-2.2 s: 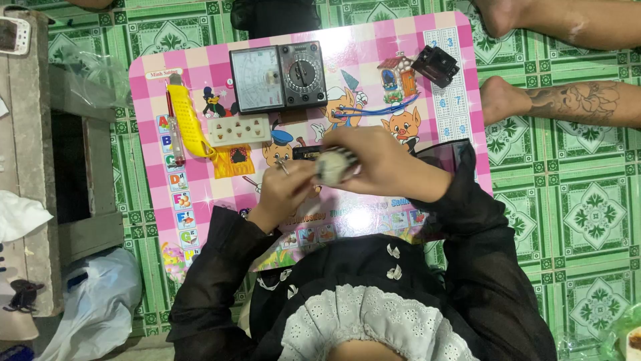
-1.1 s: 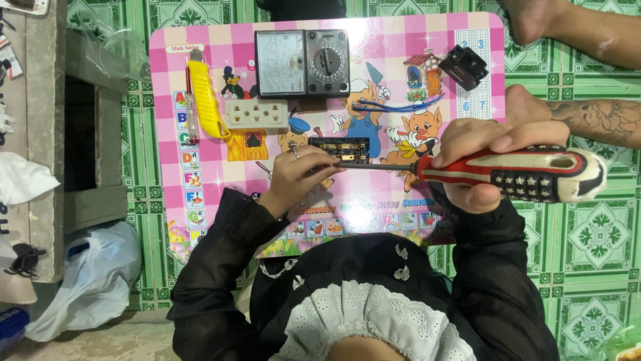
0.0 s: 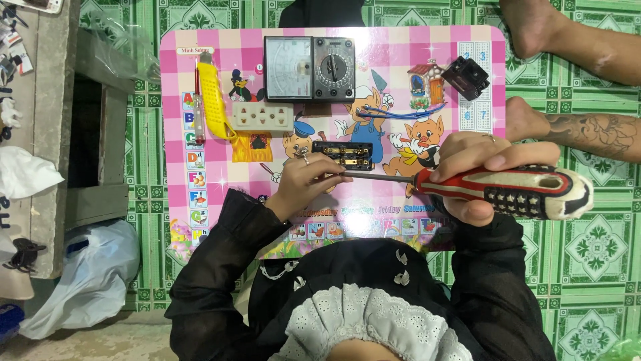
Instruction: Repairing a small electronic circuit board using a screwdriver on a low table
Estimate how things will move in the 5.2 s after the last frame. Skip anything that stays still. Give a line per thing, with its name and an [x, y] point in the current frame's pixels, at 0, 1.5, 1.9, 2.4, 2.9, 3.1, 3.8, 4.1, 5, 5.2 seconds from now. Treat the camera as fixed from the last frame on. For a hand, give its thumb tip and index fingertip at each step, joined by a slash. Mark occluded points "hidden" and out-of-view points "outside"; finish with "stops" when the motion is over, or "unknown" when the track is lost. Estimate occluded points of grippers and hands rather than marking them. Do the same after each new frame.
screwdriver with stars-and-stripes handle: [463, 186] [476, 176] [475, 179] [463, 179] [437, 157] [423, 153] [419, 151] [414, 151] [443, 169] [444, 165]
left hand: [348, 181]/[342, 172] [342, 167]/[342, 164] [342, 167]/[337, 167] [342, 167]/[336, 167] [355, 183]/[336, 165] [350, 183]/[339, 166] [351, 183]/[340, 167] [351, 182]/[340, 168] [345, 167]/[342, 162] [345, 166]/[341, 162]
right hand: [484, 213]/[496, 165] [523, 203]/[521, 153] [520, 207]/[520, 160] [484, 206]/[495, 161] [417, 164]/[472, 118] [393, 153]/[420, 128] [383, 148]/[408, 126] [380, 154]/[413, 127] [443, 178]/[475, 145] [444, 177]/[474, 141]

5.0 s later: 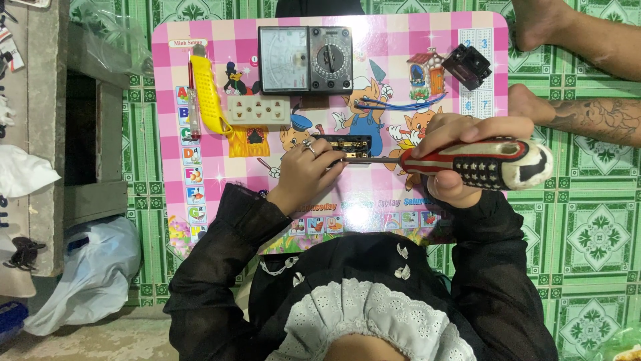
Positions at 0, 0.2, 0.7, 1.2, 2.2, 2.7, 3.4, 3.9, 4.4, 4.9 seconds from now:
screwdriver with stars-and-stripes handle: [446, 161] [447, 158] [425, 146] [418, 147] [438, 159] [453, 159] [475, 163] [473, 163] [467, 155] [458, 162]
right hand: [445, 171]/[479, 136] [447, 171]/[478, 132] [390, 144]/[428, 118] [376, 157]/[415, 123] [424, 169]/[459, 133] [458, 178]/[480, 136] [482, 185]/[485, 146] [485, 189]/[463, 154] [486, 172]/[502, 128] [462, 184]/[487, 139]

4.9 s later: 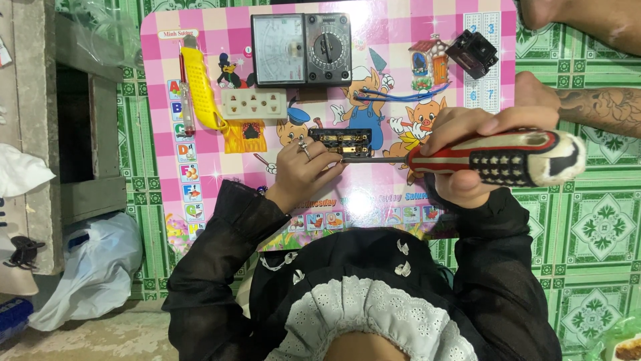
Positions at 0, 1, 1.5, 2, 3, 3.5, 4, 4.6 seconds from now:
screwdriver with stars-and-stripes handle: [461, 158] [435, 145] [412, 140] [404, 138] [406, 138] [403, 138] stops
left hand: [346, 158]/[337, 160] [353, 164]/[339, 154] [355, 169]/[342, 151] [355, 168]/[342, 151] [355, 168]/[342, 151] [355, 169]/[342, 151] [355, 168]/[342, 151] [345, 161]/[343, 127]
right hand: [464, 182]/[492, 134] [425, 168]/[419, 126] [402, 154]/[463, 105] [392, 151]/[448, 101] [398, 150]/[455, 100] [394, 155]/[449, 100] [384, 154]/[438, 108] [432, 152]/[432, 101]

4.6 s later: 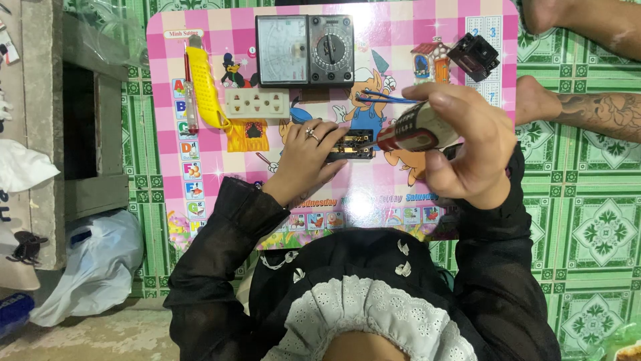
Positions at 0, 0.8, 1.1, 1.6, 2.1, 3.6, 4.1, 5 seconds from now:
screwdriver with stars-and-stripes handle: [403, 132] [412, 139] [412, 137] [416, 130] [437, 133] [344, 120] stops
short blue wire: [389, 100] [389, 100] [389, 100] [389, 100] [389, 100] [392, 91] [384, 158] [384, 137]
left hand: [347, 161]/[346, 126] [345, 160]/[345, 128] [345, 159]/[345, 128] [343, 161]/[344, 127] [340, 166]/[341, 128] [335, 166]/[344, 133] [344, 164]/[342, 133] [343, 159]/[339, 125]
right hand: [434, 150]/[435, 99] [437, 166]/[428, 102] [407, 149]/[429, 99] [395, 131]/[449, 95] [443, 131]/[497, 95] [406, 88]/[408, 89] [401, 155]/[394, 147] [399, 136]/[389, 134]

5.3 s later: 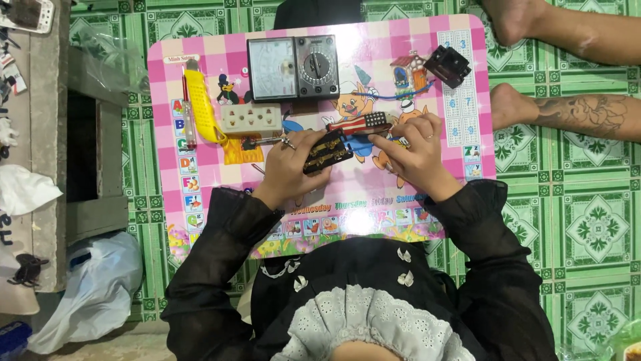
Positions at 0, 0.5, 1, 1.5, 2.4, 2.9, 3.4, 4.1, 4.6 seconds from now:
black switch base with brass contacts: [325, 151] [327, 151] [328, 151] [327, 151] [333, 160] stops
short blue wire: [367, 139] [366, 136] [366, 135] [366, 140] [363, 155] [359, 156] [359, 158] [352, 162] [350, 165]
left hand: [331, 163]/[326, 132] [333, 164]/[326, 132] [332, 165]/[325, 133] [332, 162]/[328, 132] [336, 171]/[334, 140] [340, 173]/[336, 143] [336, 171]/[336, 143] [340, 176]/[340, 150] [342, 171]/[339, 167]
right hand: [382, 142]/[373, 139] [381, 140]/[373, 138] [381, 138]/[375, 137] [379, 142]/[375, 143] [364, 159]/[365, 156] [363, 161]/[361, 161] [359, 159]/[360, 158] [351, 161]/[354, 160] [351, 163]/[355, 165]

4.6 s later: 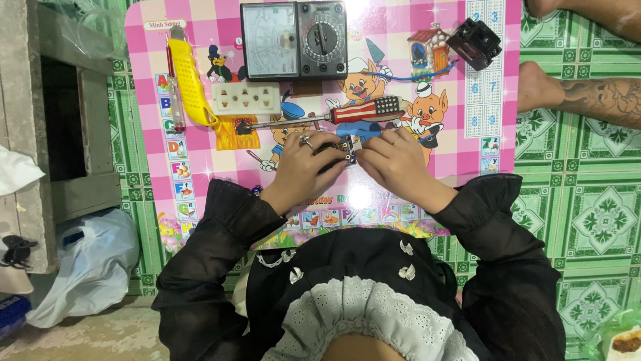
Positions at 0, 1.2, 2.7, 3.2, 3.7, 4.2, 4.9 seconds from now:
short blue wire: [356, 157] [362, 156] [358, 158] [393, 152] stops
short blue wire: [411, 77] [411, 77] [411, 77] [403, 78] [397, 129] [392, 133] [385, 133]
left hand: [345, 163]/[343, 158] [346, 166]/[348, 161] [348, 166]/[349, 151] [340, 171]/[342, 144] stops
right hand: [356, 155]/[360, 156] [359, 157]/[361, 155] [358, 155]/[364, 155] [402, 86]/[408, 67] [422, 115]/[403, 122] [406, 124]/[395, 130] [401, 123]/[389, 128]

